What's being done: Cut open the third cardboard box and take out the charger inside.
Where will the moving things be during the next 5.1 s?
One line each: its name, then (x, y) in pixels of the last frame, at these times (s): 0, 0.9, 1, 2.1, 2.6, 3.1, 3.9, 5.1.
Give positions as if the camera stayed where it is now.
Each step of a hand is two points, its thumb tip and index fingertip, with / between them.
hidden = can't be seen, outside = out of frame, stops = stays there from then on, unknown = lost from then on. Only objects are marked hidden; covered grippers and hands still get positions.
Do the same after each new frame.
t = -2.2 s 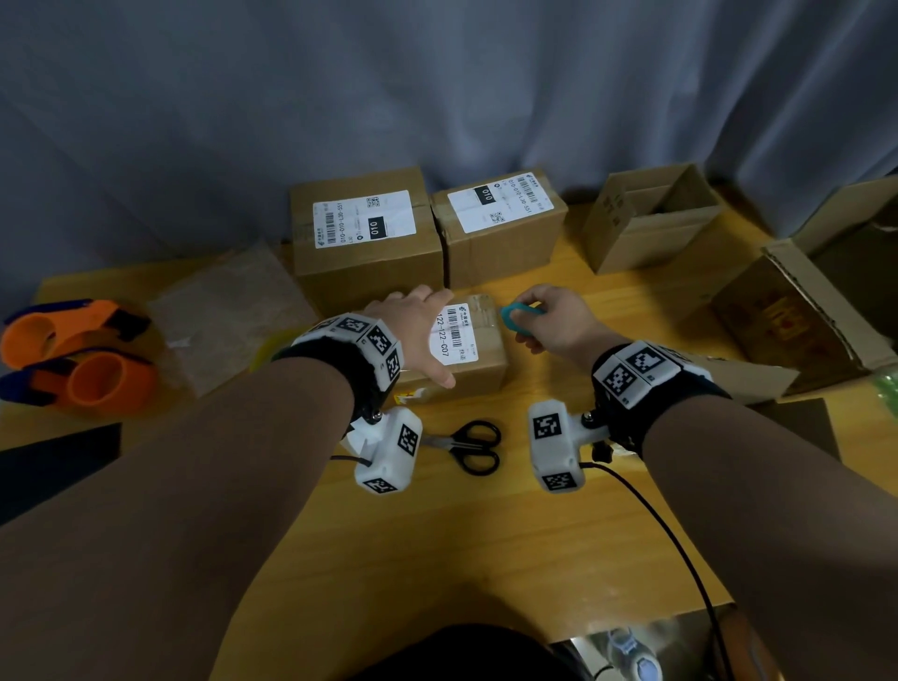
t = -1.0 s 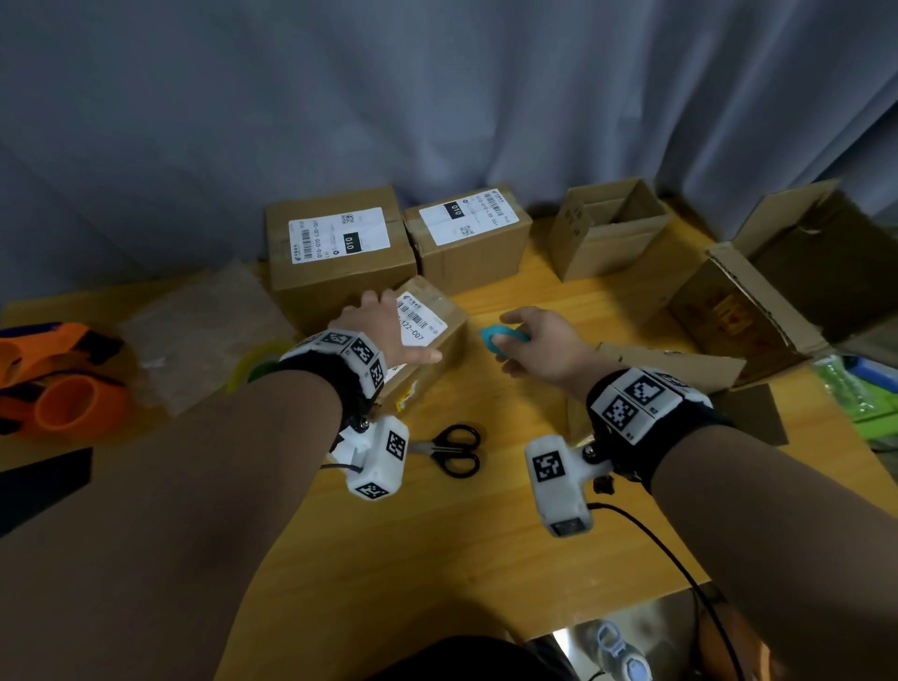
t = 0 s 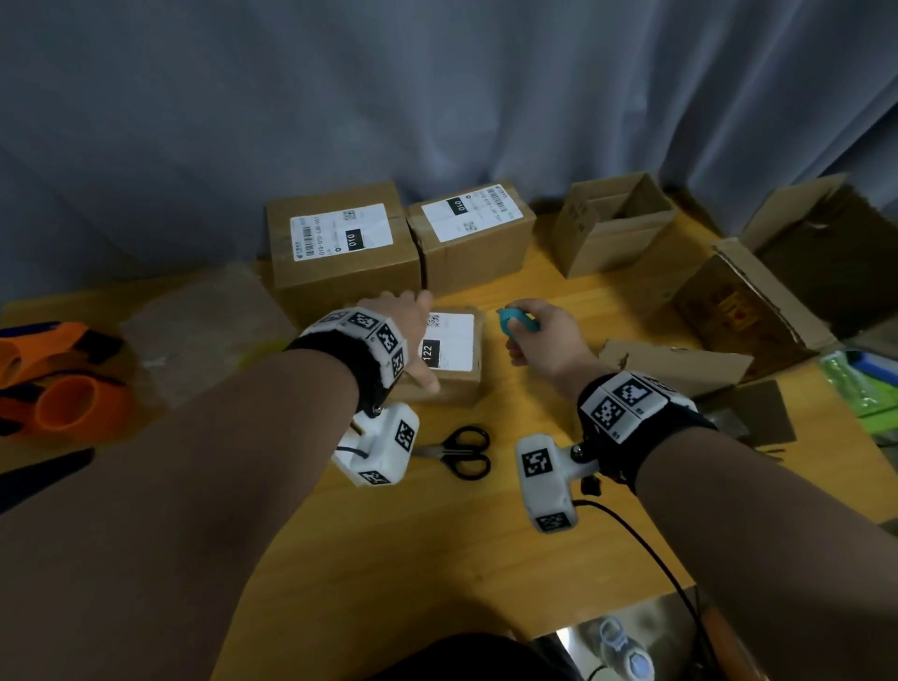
small cardboard box labeled 122: (432, 355) (426, 349) (426, 348) (421, 352) (387, 364) (387, 364) (387, 362) (413, 355)
teal mini box cutter: (515, 320) (486, 310) (486, 312) (503, 345) (371, 336) (344, 341) (368, 336) (417, 331)
left hand: (436, 394)/(419, 313) (416, 389)/(411, 298) (417, 388)/(411, 297) (421, 382)/(404, 292) (346, 391)/(323, 307) (355, 380)/(336, 306) (356, 382)/(335, 305) (408, 381)/(386, 297)
right hand: (515, 317)/(508, 305) (485, 304)/(482, 292) (485, 307)/(479, 299) (502, 339)/(490, 333) (375, 335)/(365, 327) (358, 339)/(338, 323) (396, 332)/(371, 328) (443, 327)/(418, 317)

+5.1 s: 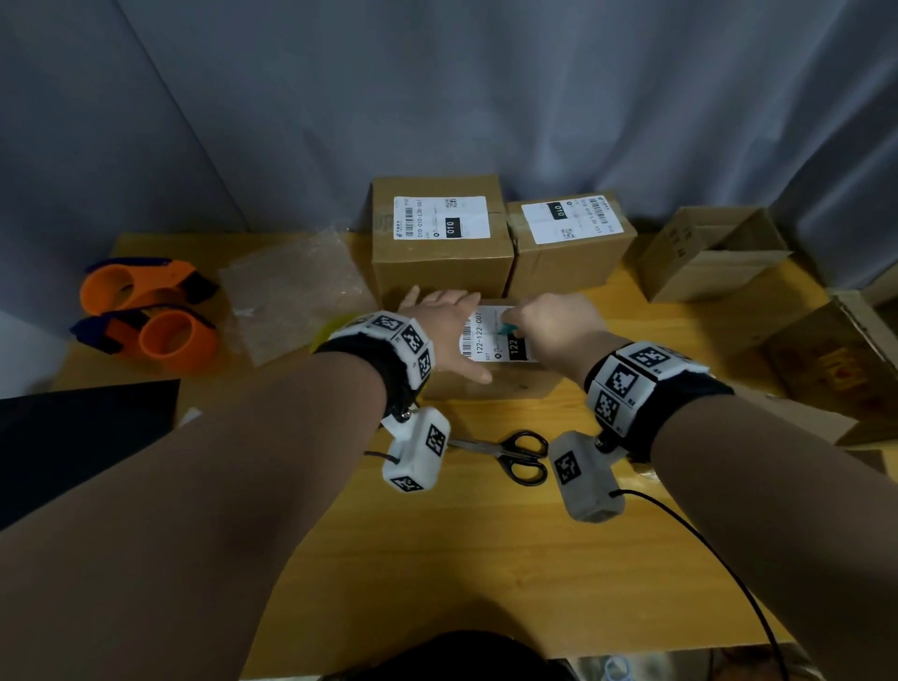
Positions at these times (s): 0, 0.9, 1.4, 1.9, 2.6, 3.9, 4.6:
teal mini box cutter: (507, 329) (572, 326) (609, 342) (566, 410) (575, 395) stops
left hand: (488, 377)/(476, 290) (479, 379)/(477, 293) (478, 361)/(470, 298) (460, 346)/(446, 298) (466, 334)/(450, 310) (473, 415)/(474, 355) (466, 391)/(448, 302)
right hand: (531, 330)/(506, 315) (596, 319)/(568, 324) (609, 336)/(621, 332) (590, 385)/(598, 362) (531, 355)/(528, 335) (510, 415)/(505, 364) (533, 375)/(567, 315)

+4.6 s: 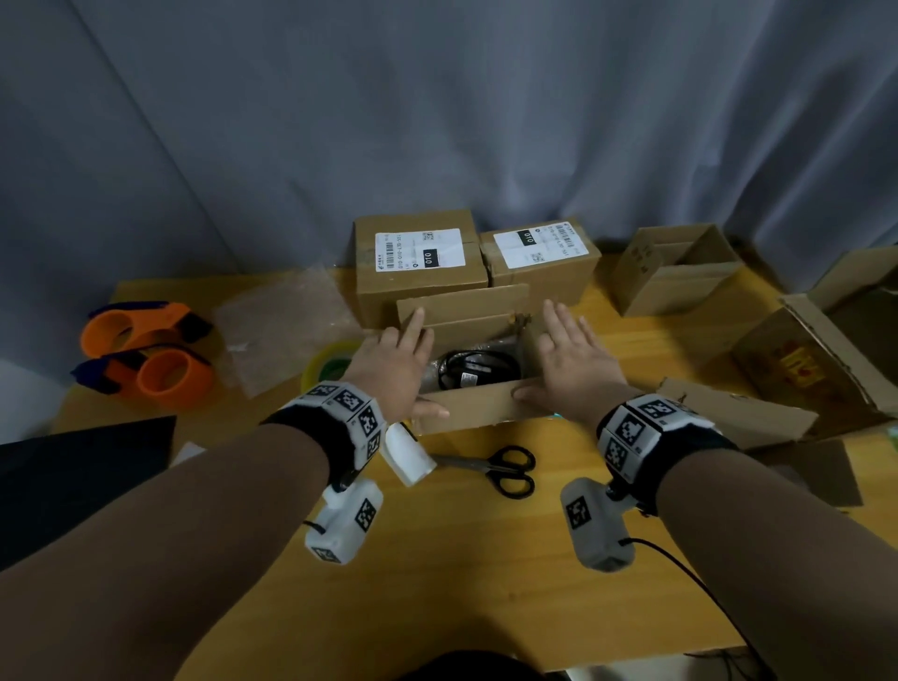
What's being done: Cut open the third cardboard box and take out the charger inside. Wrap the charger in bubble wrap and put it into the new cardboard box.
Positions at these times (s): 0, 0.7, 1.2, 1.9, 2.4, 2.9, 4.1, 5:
small cardboard box labeled 122: (470, 362) (469, 347) (463, 347) (467, 352) (477, 354) (453, 356) (453, 356) (490, 347)
black charger with cable: (477, 369) (452, 356) (451, 367) (472, 349) (531, 278) (465, 242) (315, 477) (315, 477)
left hand: (449, 407)/(429, 325) (450, 413)/(429, 314) (450, 413)/(429, 312) (452, 410)/(431, 313) (450, 356)/(429, 306) (361, 235)/(379, 247) (346, 390)/(339, 383) (422, 370)/(406, 376)
right hand: (512, 389)/(541, 330) (460, 372)/(466, 354) (468, 379)/(466, 363) (475, 344)/(468, 322) (540, 253)/(527, 241) (481, 201)/(463, 201) (431, 377)/(450, 341) (570, 364)/(563, 351)

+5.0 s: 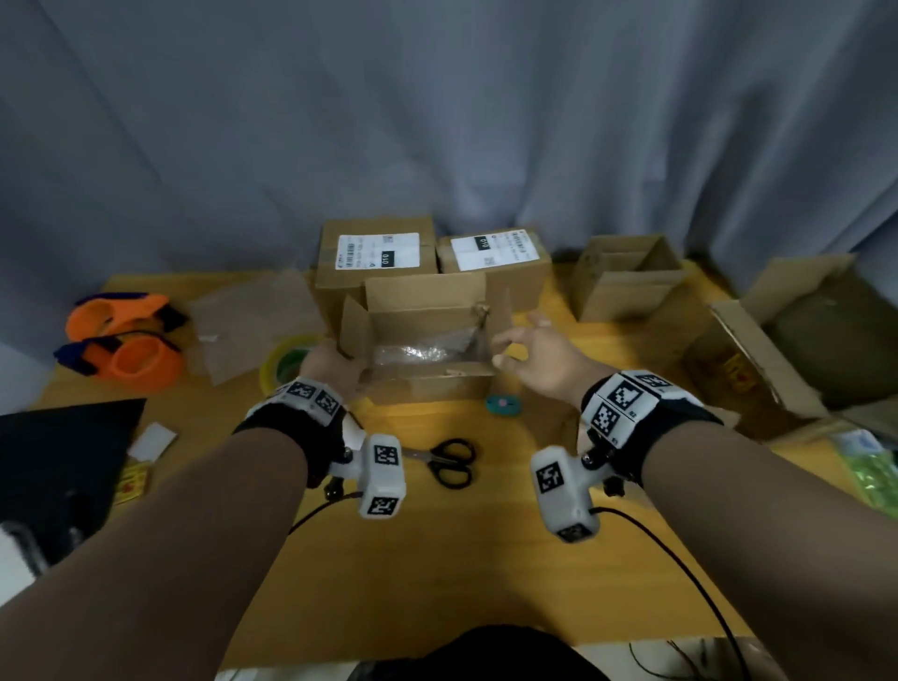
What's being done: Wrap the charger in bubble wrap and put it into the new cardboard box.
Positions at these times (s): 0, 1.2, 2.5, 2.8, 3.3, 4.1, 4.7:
small cardboard box labeled 122: (427, 341) (598, 319) (587, 326) stops
small plain open cardboard box: (626, 277) (626, 277) (625, 181) (470, 212) (407, 351) (396, 363) (396, 363)
left hand: (365, 361)/(351, 367) (536, 294)/(536, 273) (535, 206)/(510, 213) (438, 214)/(430, 236) (343, 351)/(336, 342) (242, 375)/(245, 381) (214, 410)/(215, 404)
right hand: (495, 358)/(495, 347) (667, 295)/(665, 290) (687, 186)/(669, 194) (529, 214)/(522, 235) (473, 347)/(468, 307) (277, 383)/(274, 371) (273, 473)/(236, 459)

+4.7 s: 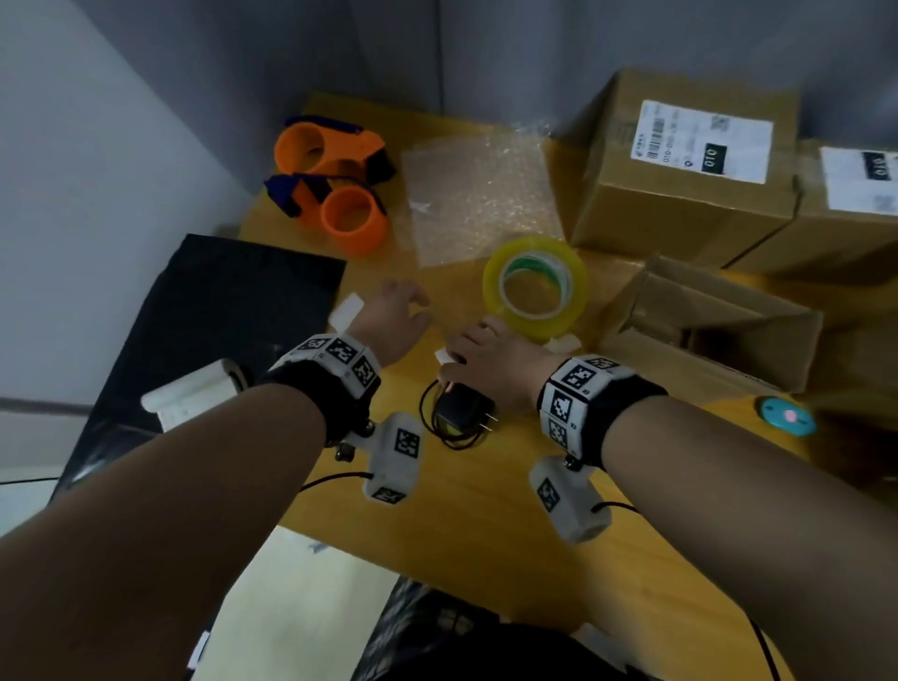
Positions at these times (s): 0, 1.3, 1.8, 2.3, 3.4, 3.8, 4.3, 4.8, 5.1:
black charger with cable: (462, 411) (742, 177) (705, 161) (817, 102) (877, 173) outside (753, 250) (687, 300) (662, 313)
small plain open cardboard box: (713, 334) (713, 334) (713, 334) (713, 334) (713, 334) (713, 334) (677, 358) (668, 362) (672, 335)
whitish bubble wrap sheet: (480, 194) (487, 172) (465, 185) (654, 43) (841, 199) (870, 189) (708, 254) (659, 308) (638, 316)
left hand: (429, 307)/(425, 296) (514, 224)/(508, 206) (456, 233)/(457, 238) (650, 82)/(659, 95) outside/(837, 206) (788, 156)/(763, 214) (656, 367)/(685, 267) (632, 371)/(650, 252) (641, 368)/(646, 252)
right hand: (477, 399)/(440, 368) (698, 170)/(738, 150) (659, 161)/(704, 131) (763, 76)/(769, 81) outside/(814, 176) (851, 195)/(860, 169) (715, 285)/(781, 193) (715, 341)/(715, 283) (696, 313)/(680, 281)

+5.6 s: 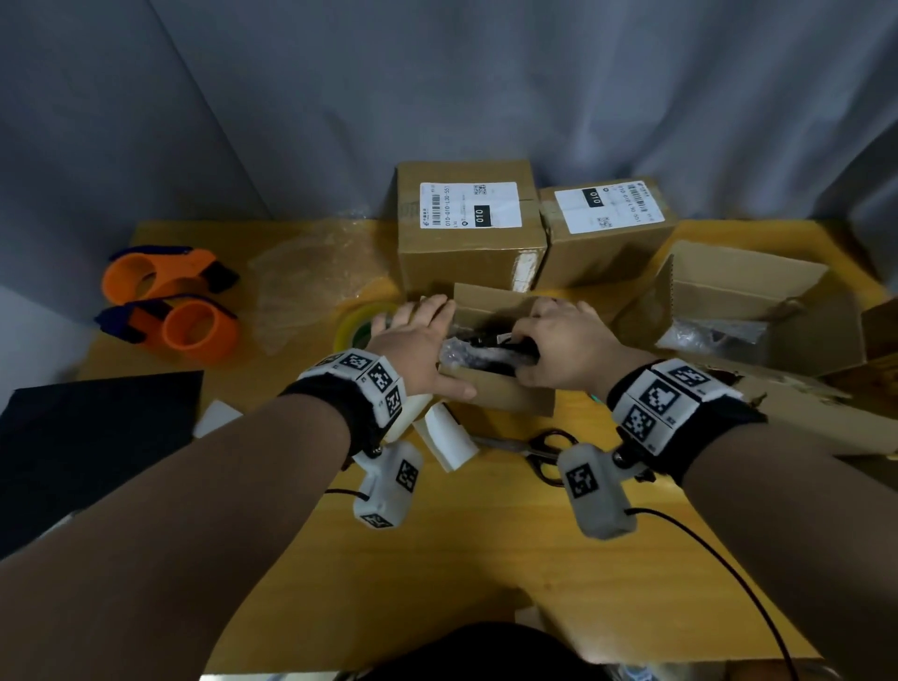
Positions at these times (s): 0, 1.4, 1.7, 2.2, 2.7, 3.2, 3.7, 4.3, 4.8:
small plain open cardboard box: (498, 355) (495, 348) (495, 348) (495, 348) (495, 348) (495, 348) (507, 372) (490, 386) (504, 383)
clear bubble wrap sheet: (320, 275) (320, 275) (320, 275) (301, 279) (287, 271) (444, 288) (540, 297) (485, 325) (492, 353)
left hand: (476, 393)/(454, 300) (392, 312)/(386, 300) (317, 343)/(315, 324) (307, 359)/(299, 342) (287, 297)/(282, 313) (423, 269)/(433, 259) (462, 338)/(457, 318) (475, 388)/(450, 318) (473, 396)/(489, 320)
right hand: (511, 369)/(513, 340) (498, 298)/(511, 317) (401, 284)/(409, 289) (386, 314)/(392, 323) (373, 320)/(374, 318) (418, 282)/(428, 213) (560, 271)/(554, 252) (494, 366)/(484, 347) (510, 375)/(497, 332)

